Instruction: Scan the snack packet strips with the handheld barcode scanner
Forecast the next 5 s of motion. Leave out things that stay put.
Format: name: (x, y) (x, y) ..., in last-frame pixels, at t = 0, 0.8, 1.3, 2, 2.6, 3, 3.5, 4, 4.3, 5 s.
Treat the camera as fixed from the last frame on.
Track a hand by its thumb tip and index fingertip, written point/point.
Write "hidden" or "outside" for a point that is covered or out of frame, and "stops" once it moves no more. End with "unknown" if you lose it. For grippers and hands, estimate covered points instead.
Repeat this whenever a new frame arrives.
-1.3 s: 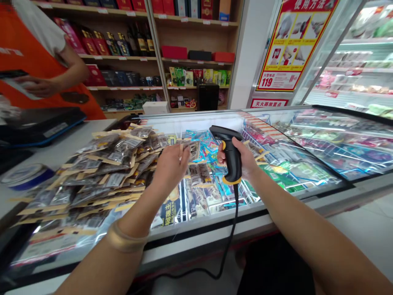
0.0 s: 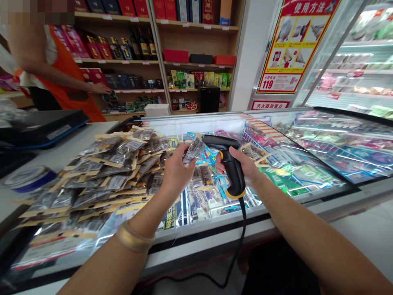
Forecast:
black and yellow barcode scanner: (232, 164) (290, 150) (291, 155) (219, 160) (226, 161) (229, 160) (225, 170) (226, 170) (270, 151) (295, 153)
tan-edged snack packet: (194, 150) (233, 143) (241, 152) hidden hidden hidden hidden hidden hidden hidden
tan-edged snack packet: (202, 177) (202, 177) (202, 177) (202, 177) (200, 173) (180, 155) (182, 157) (187, 159) (211, 155) (247, 148)
left hand: (194, 160)/(193, 148) (237, 149)/(230, 136) (244, 155)/(234, 145) (196, 167)/(193, 161) (204, 187)/(196, 161) (189, 156)/(182, 150) (188, 161)/(186, 155) (190, 162)/(187, 156) unknown
right hand: (228, 147)/(220, 161) (296, 136)/(280, 147) (297, 140)/(281, 151) (216, 141)/(209, 157) (225, 145)/(216, 158) (230, 144)/(219, 157) (222, 156)/(216, 170) (224, 154)/(214, 168) (275, 135)/(259, 147) (304, 137)/(286, 148)

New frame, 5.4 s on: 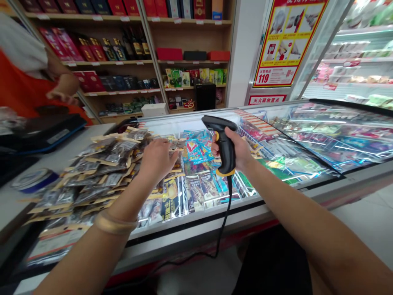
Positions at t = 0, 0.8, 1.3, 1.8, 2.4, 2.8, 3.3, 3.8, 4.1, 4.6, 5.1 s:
black and yellow barcode scanner: (225, 143) (214, 158) (212, 162) (228, 143) (229, 144) (229, 145) (212, 146) (209, 142) (213, 145) (209, 188) (208, 206)
tan-edged snack packet: hidden (180, 151) (180, 152) (180, 151) (209, 153) (214, 155) hidden hidden hidden hidden hidden
tan-edged snack packet: hidden hidden hidden hidden hidden hidden hidden hidden (189, 144) (169, 171) (172, 182)
left hand: (178, 152)/(176, 149) (182, 160)/(175, 155) (182, 159)/(175, 155) (183, 154)/(176, 141) (210, 161)/(206, 149) (208, 160)/(207, 151) (185, 148)/(182, 145) (191, 150)/(185, 142) (191, 149)/(182, 137) (181, 178)/(167, 173) (176, 189)/(175, 183)
right hand: (225, 125)/(217, 141) (211, 143)/(204, 157) (206, 147)/(202, 162) (228, 128)/(219, 142) (225, 127)/(222, 140) (224, 128)/(222, 140) (206, 130)/(205, 144) (205, 126)/(203, 141) (212, 128)/(207, 144) (207, 171)/(199, 183) (201, 192)/(195, 201)

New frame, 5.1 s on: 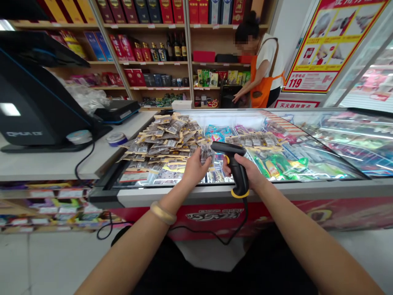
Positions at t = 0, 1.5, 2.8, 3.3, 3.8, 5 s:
black and yellow barcode scanner: (237, 166) (275, 152) (228, 170) (231, 167) (235, 164) (231, 175)
tan-edged snack packet: (206, 153) (242, 141) hidden hidden hidden hidden
left hand: (209, 158)/(207, 155) (242, 141)/(237, 137) (186, 158)/(190, 161) (174, 147)/(174, 148) (206, 150)/(204, 149) (209, 162)/(206, 153)
right hand: (235, 154)/(226, 164) (278, 140)/(267, 149) (222, 157)/(218, 167) (229, 154)/(221, 163) (235, 150)/(226, 160) (226, 165)/(221, 174)

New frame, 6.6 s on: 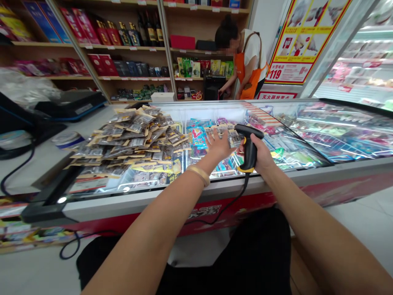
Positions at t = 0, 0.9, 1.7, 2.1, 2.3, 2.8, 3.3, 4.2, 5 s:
black and yellow barcode scanner: (249, 147) (208, 156) (192, 170) (193, 170) (193, 169) (193, 171) (189, 177) (267, 155) (228, 155)
tan-edged snack packet: hidden hidden (155, 167) (154, 167) (155, 166) (152, 158) (155, 158) (237, 150) hidden
left hand: (237, 149)/(225, 131) (148, 152)/(149, 142) (154, 165)/(157, 168) (144, 166)/(147, 170) (153, 170)/(145, 172) (152, 165)/(144, 161) (156, 167)/(148, 163) (231, 157)/(237, 145) (189, 155)/(192, 145)
right hand: (252, 133)/(245, 144) (206, 140)/(200, 153) (188, 154)/(184, 166) (189, 154)/(184, 165) (190, 154)/(185, 165) (189, 158)/(183, 169) (185, 163)/(182, 175) (274, 141)/(260, 150) (228, 139)/(222, 151)

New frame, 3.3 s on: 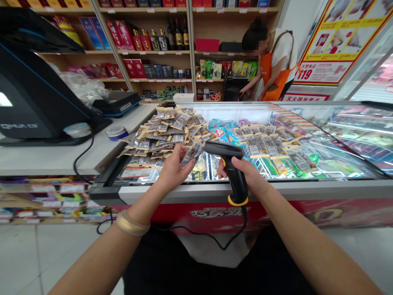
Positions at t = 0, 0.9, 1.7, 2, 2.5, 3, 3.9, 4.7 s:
black and yellow barcode scanner: (235, 171) (314, 157) (268, 154) (247, 158) (247, 160) (247, 166) (244, 171) (336, 147)
tan-edged snack packet: (193, 152) (272, 150) hidden hidden hidden hidden hidden hidden
tan-edged snack packet: hidden hidden hidden (208, 148) (210, 152) (206, 158) (200, 159) (280, 136)
left hand: (194, 161)/(187, 156) (265, 157)/(273, 145) (220, 152)/(222, 143) (214, 166)/(216, 157) (208, 162)/(205, 150) (204, 149)/(202, 140) (194, 139)/(207, 148) (290, 129)/(283, 125)
right hand: (233, 158)/(225, 169) (326, 142)/(304, 151) (272, 137)/(260, 150) (248, 141)/(238, 154) (247, 144)/(237, 156) (247, 153)/(236, 164) (242, 161)/(235, 172) (358, 133)/(329, 143)

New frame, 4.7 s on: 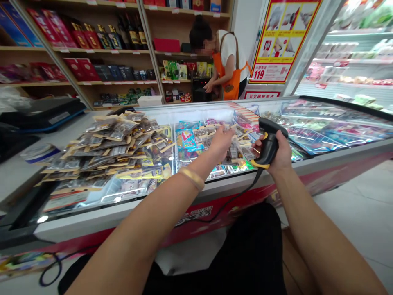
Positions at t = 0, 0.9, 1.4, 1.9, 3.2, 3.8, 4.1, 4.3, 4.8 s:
black and yellow barcode scanner: (268, 142) (197, 154) (160, 152) (165, 153) (187, 185) (194, 176) (240, 155) (258, 144) (247, 144)
tan-edged snack packet: hidden hidden hidden (57, 107) (136, 170) (146, 167) (193, 146) (218, 141) (216, 144)
left hand: (235, 130)/(231, 126) (131, 140)/(134, 135) unknown
right hand: (279, 128)/(264, 139) (195, 136)/(190, 149) (151, 135)/(155, 149) (161, 138)/(161, 151) (178, 183)/(181, 189) (190, 168)/(187, 176) (242, 142)/(231, 150) (262, 129)/(249, 141) (250, 129)/(239, 139)

